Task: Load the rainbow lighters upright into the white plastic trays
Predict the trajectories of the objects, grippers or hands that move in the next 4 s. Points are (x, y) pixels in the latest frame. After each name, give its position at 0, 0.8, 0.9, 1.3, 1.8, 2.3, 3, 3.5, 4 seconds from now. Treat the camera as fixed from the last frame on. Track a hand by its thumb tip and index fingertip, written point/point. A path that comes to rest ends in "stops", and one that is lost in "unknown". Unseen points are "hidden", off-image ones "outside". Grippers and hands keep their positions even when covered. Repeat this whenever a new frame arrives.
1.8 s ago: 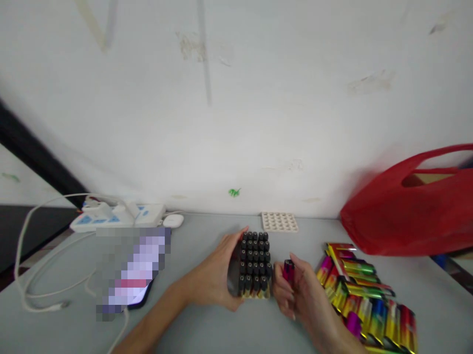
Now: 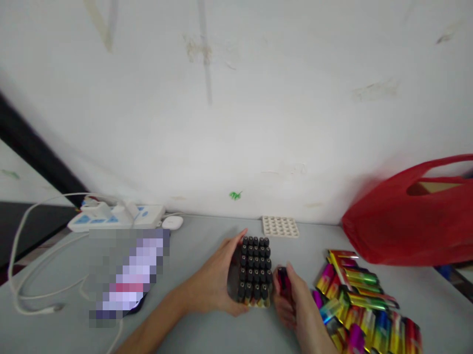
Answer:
left hand: (247, 316)/(246, 230) (246, 307)/(247, 229) (246, 307)/(248, 229) (246, 307)/(248, 229) (247, 307)/(248, 230) (246, 306)/(248, 230) (248, 314)/(242, 224) (248, 314)/(244, 226) (246, 310)/(245, 226)

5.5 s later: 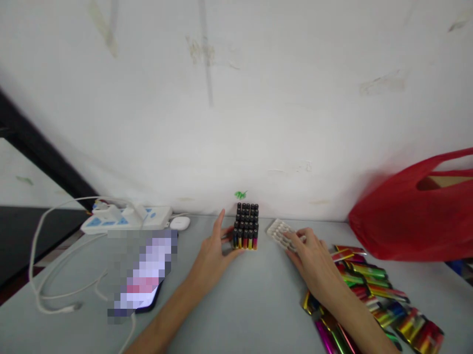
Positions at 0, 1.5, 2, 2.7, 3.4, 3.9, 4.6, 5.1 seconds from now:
white plastic tray: (282, 235) (300, 221) (260, 275) (259, 308) stops
magenta rainbow lighter: hidden hidden hidden hidden (304, 288) (292, 260) (302, 250) (297, 251)
left hand: (243, 249)/(225, 211) (238, 243)/(231, 241) (228, 243)/(230, 233) (261, 287)/(258, 278) (268, 294)/(264, 283) (257, 291)/(270, 272) (261, 287)/(269, 272) (274, 322)/(279, 264)
right hand: (292, 249)/(285, 237) (310, 223)/(304, 229) (284, 305)/(285, 289) (281, 306)/(274, 288) (298, 300)/(299, 288) (286, 251)/(294, 258) (295, 257)/(295, 253) (293, 236)/(282, 245)

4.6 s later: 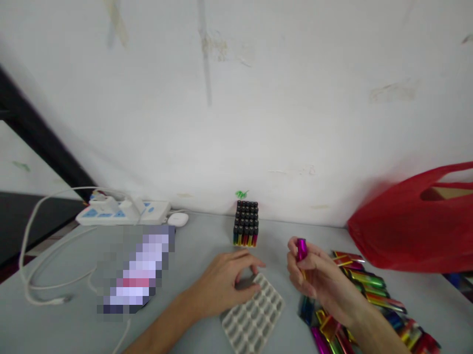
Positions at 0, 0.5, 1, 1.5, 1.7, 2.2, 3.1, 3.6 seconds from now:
white plastic tray: (253, 313) (255, 310) (255, 304) stops
magenta rainbow lighter: (302, 253) (296, 254) (288, 265) (293, 269) (292, 268) (292, 268) (292, 267) (283, 278)
left hand: (257, 288)/(266, 273) (269, 325)/(276, 266) (265, 316)/(273, 258) (265, 317)/(274, 266) (265, 316)/(275, 269) (266, 316)/(275, 272) (264, 316)/(274, 278) (275, 281)/(276, 274)
right hand: (294, 259)/(294, 255) (293, 238)/(281, 247) (284, 244)/(285, 282) (284, 251)/(297, 283) (284, 256)/(296, 283) (284, 255)/(295, 283) (286, 255)/(295, 283) (280, 262)/(294, 296)

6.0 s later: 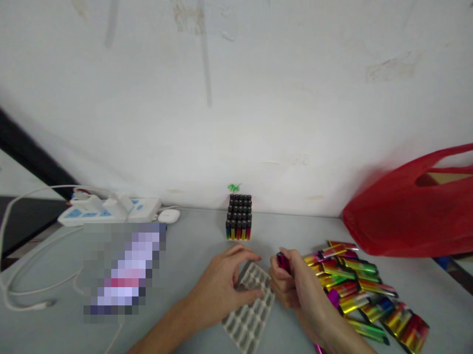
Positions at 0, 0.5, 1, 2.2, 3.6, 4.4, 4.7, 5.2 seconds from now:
white plastic tray: (248, 308) (252, 306) (257, 310) (257, 311) (254, 292) stops
magenta rainbow lighter: (284, 263) (276, 259) (255, 264) (247, 267) (242, 256) stops
blue rainbow lighter: hidden hidden hidden hidden (284, 273) (283, 257) (280, 259) (278, 259)
left hand: (258, 296)/(264, 264) (256, 284)/(257, 262) (260, 286)/(256, 269) (252, 285)/(251, 276) (253, 269)/(248, 258) stops
right hand: (274, 247)/(286, 279) (275, 246)/(267, 261) (256, 260)/(253, 261) (248, 274)/(248, 275) (284, 281)/(291, 282) (276, 241)/(288, 274) (272, 247)/(283, 276) (272, 244)/(283, 275)

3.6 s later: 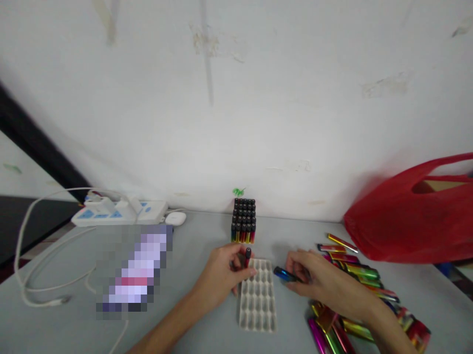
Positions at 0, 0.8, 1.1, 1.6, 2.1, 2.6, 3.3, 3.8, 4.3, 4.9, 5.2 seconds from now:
blue rainbow lighter: (287, 275) (286, 259) (283, 261) (281, 261) (281, 261) (278, 252) (258, 260) stops
gold rainbow lighter: (342, 243) (342, 243) (342, 243) (342, 243) (342, 243) (342, 243) (342, 243) (342, 243) (311, 243) (282, 243) (278, 244)
left hand: (257, 271)/(251, 261) (257, 271)/(252, 260) (257, 270)/(252, 262) (257, 270)/(252, 262) (258, 271)/(252, 262) (256, 273)/(253, 259) (258, 274)/(255, 260) (257, 273)/(251, 270) stops
right hand: (288, 283)/(294, 284) (280, 243)/(291, 276) (276, 249)/(287, 278) (276, 246)/(286, 278) (273, 248)/(284, 276) (278, 245)/(271, 254) (261, 262)/(254, 257) (261, 266)/(252, 252) (322, 238)/(331, 240) (289, 247)/(280, 242) (285, 249)/(277, 248)

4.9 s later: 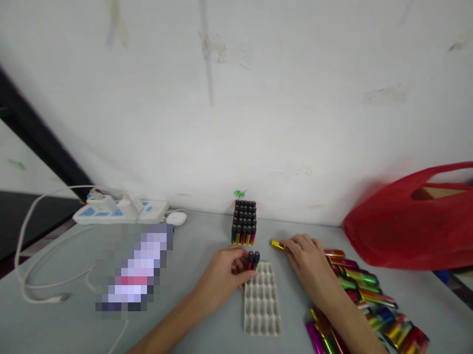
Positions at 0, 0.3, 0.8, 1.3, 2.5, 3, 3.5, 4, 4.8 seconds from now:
gold rainbow lighter: (282, 246) (278, 247) (282, 254) (270, 252) (290, 261) (291, 257) (285, 265) stops
right hand: (289, 250)/(280, 245) (284, 252)/(276, 251) (285, 241)/(281, 237) (270, 252)/(268, 243) (281, 246)/(290, 274) (295, 236)/(285, 259) (275, 255)/(285, 280) (276, 254)/(283, 280) (276, 247)/(277, 275)

